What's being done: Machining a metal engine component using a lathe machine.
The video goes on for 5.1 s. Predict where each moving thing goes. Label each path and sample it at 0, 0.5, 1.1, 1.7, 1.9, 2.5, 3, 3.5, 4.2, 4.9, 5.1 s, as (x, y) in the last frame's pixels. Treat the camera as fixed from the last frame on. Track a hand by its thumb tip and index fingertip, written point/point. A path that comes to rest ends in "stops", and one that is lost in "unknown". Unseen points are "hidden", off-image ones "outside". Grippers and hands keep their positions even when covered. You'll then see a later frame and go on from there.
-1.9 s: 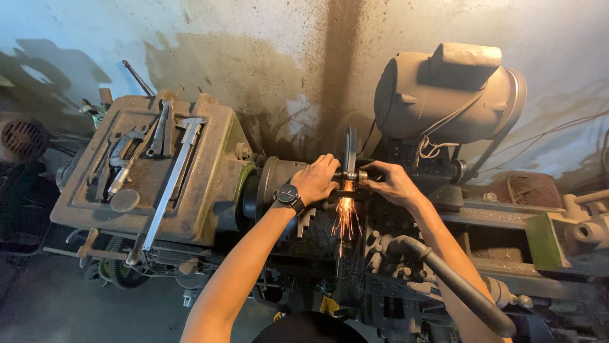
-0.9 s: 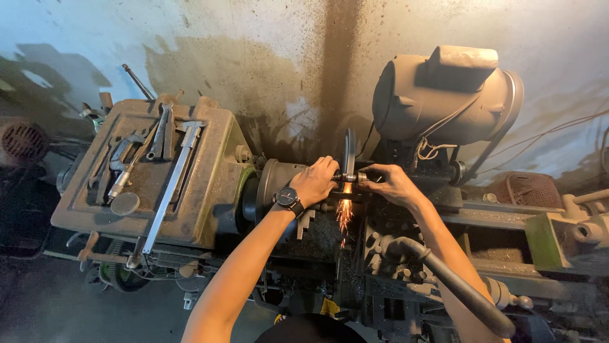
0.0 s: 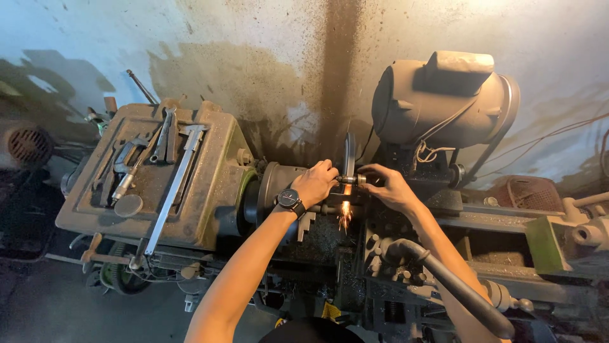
small steel camshaft: (351, 179) (350, 179) (349, 180) (349, 180) (349, 179) (348, 180) (349, 181) (350, 182) (350, 183) (359, 172) (365, 159)
left hand: (337, 183)/(333, 177) (335, 187)/(335, 175) (331, 182)/(332, 180) (333, 188)/(332, 174) (333, 187)/(331, 175) (334, 185)/(332, 178) (332, 184)/(331, 181) (335, 188)/(333, 180) (333, 186)/(333, 183) (334, 176)/(336, 163) (338, 163)/(339, 151)
right hand: (360, 186)/(359, 172) (360, 183)/(359, 175) (359, 190)/(361, 172) (358, 189)/(357, 175) (360, 186)/(357, 176) (358, 186)/(357, 176) (357, 192)/(358, 174) (360, 183)/(360, 180) (359, 194)/(360, 178) (503, 244)/(500, 238) outside/(565, 341)

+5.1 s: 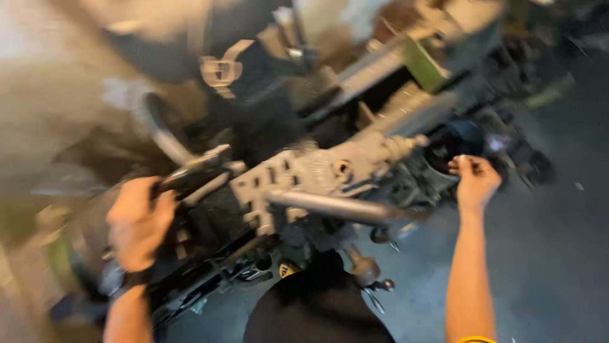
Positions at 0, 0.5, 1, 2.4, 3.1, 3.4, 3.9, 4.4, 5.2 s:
small steel camshaft: (193, 166) (224, 160) (234, 163) (243, 149) (246, 149) (249, 150) stops
left hand: (168, 195)/(157, 184) (200, 185)/(188, 174) (220, 183)/(210, 176) (236, 163)/(229, 161) (235, 165)/(229, 161) (239, 167)/(230, 160) (239, 162)/(234, 162) (236, 161)/(233, 162) (242, 163)/(237, 162)
right hand: (457, 160)/(456, 159) (379, 195)/(383, 187) (375, 176)/(376, 170) (265, 149)/(247, 129) (261, 149)/(250, 134) (261, 148)/(255, 137) (260, 144)/(257, 138) (264, 150)/(253, 133) (264, 146)/(257, 132)

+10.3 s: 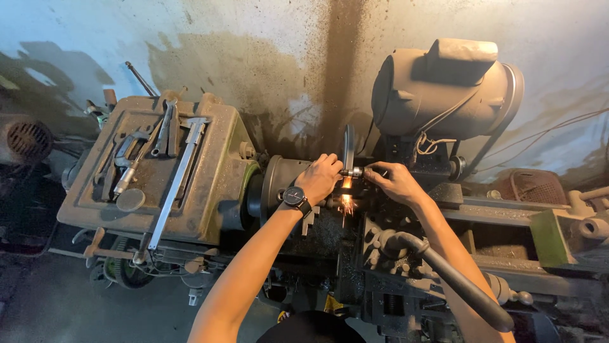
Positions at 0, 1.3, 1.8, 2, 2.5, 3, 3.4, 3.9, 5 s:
small steel camshaft: (356, 171) (351, 171) (361, 141) (369, 141) (390, 141) (369, 155) (368, 155) (369, 155) (365, 159)
left hand: (340, 177)/(338, 171) (334, 176)/(332, 168) (350, 150)/(349, 144) (351, 122)/(349, 116) (372, 150)/(370, 144) (350, 158)/(350, 152) (353, 160)/(350, 154) (349, 158)/(348, 157) (345, 165)/(345, 161)
right hand: (367, 173)/(367, 171) (364, 176)/(362, 165) (371, 154)/(366, 143) unknown

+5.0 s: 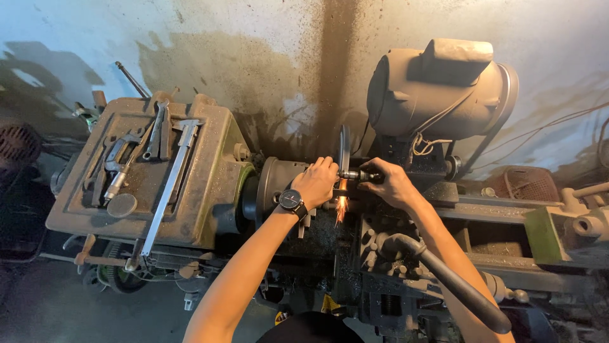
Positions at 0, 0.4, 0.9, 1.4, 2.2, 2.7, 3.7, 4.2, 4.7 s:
small steel camshaft: (352, 174) (351, 176) (351, 176) (350, 178) (353, 177) (352, 176) (353, 177) (393, 161) (394, 140)
left hand: (332, 179)/(332, 175) (334, 180)/(333, 173) (336, 180)/(334, 176) (336, 183)/(334, 176) (338, 181)/(335, 177) (336, 182)/(335, 174) (334, 179)/(334, 176) (275, 251)/(270, 256) (231, 256)/(229, 260)
right hand: (363, 186)/(363, 168) (363, 182)/(361, 170) (363, 176)/(363, 174) (362, 185)/(362, 171) (362, 184)/(364, 167) (364, 178)/(364, 173) (365, 187)/(365, 170) (407, 174)/(411, 155) (407, 151)/(415, 140)

